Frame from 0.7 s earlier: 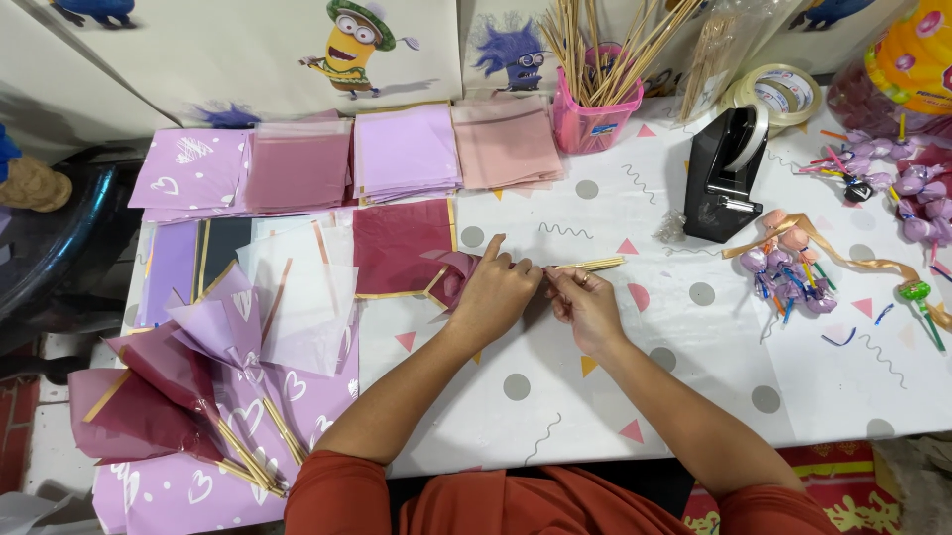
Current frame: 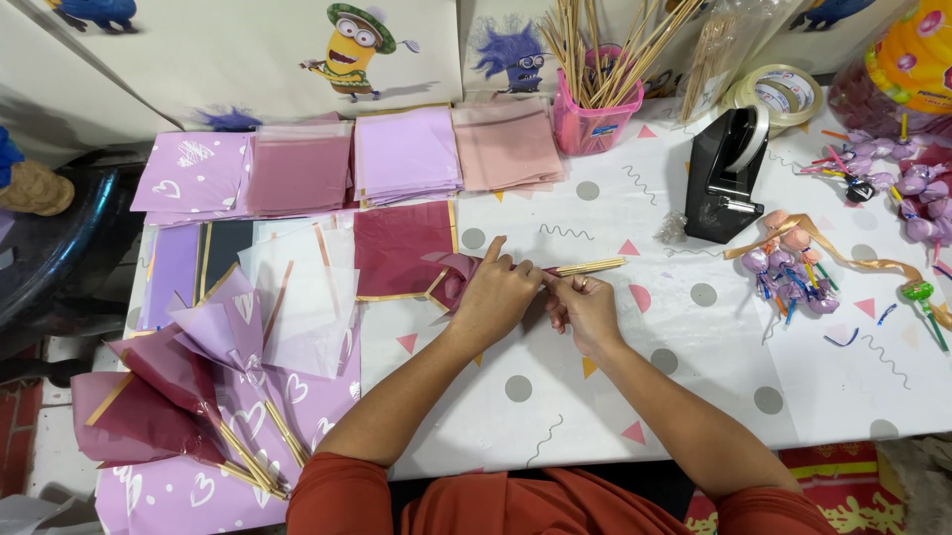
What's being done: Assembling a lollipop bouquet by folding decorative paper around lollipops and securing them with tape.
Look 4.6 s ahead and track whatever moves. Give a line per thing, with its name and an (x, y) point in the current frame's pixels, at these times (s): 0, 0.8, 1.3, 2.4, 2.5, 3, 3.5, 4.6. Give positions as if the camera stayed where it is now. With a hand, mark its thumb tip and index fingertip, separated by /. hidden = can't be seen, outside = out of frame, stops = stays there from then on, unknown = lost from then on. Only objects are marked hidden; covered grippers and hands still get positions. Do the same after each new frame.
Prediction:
right hand: (546, 276)/(554, 296) (542, 275)/(550, 294) (545, 280)/(549, 294) (537, 275)/(529, 258) (535, 270)/(533, 254) (573, 229)/(554, 233) (554, 274)/(544, 262) (548, 286)/(541, 283)

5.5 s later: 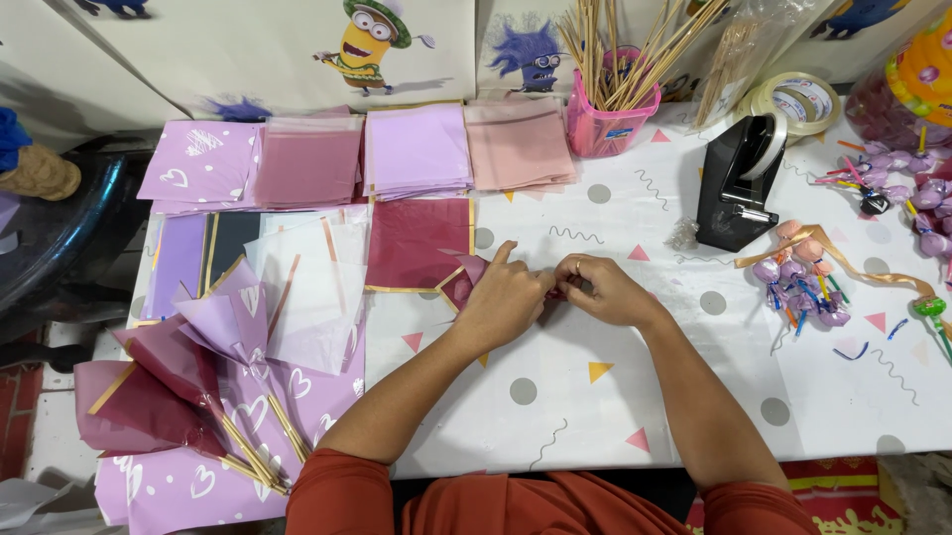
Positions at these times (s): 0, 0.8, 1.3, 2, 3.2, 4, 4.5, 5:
maroon paper-wrapped lollipop bouquet: (513, 281) (513, 282) (515, 279) (538, 225) (539, 215) (513, 247) (524, 246) (522, 249)
left hand: (533, 297)/(545, 286) (534, 294)/(543, 282) (535, 297)/(551, 261) (534, 245)/(510, 234) (528, 253)/(492, 206) (562, 277)/(526, 223) (567, 303)/(486, 239) (555, 286)/(498, 243)
right hand: (562, 291)/(556, 288) (557, 304)/(551, 283) (549, 288)/(551, 286) (575, 259)/(574, 253) (583, 254)/(585, 250) (564, 271)/(568, 264) (581, 269)/(583, 267) (579, 272)/(580, 271)

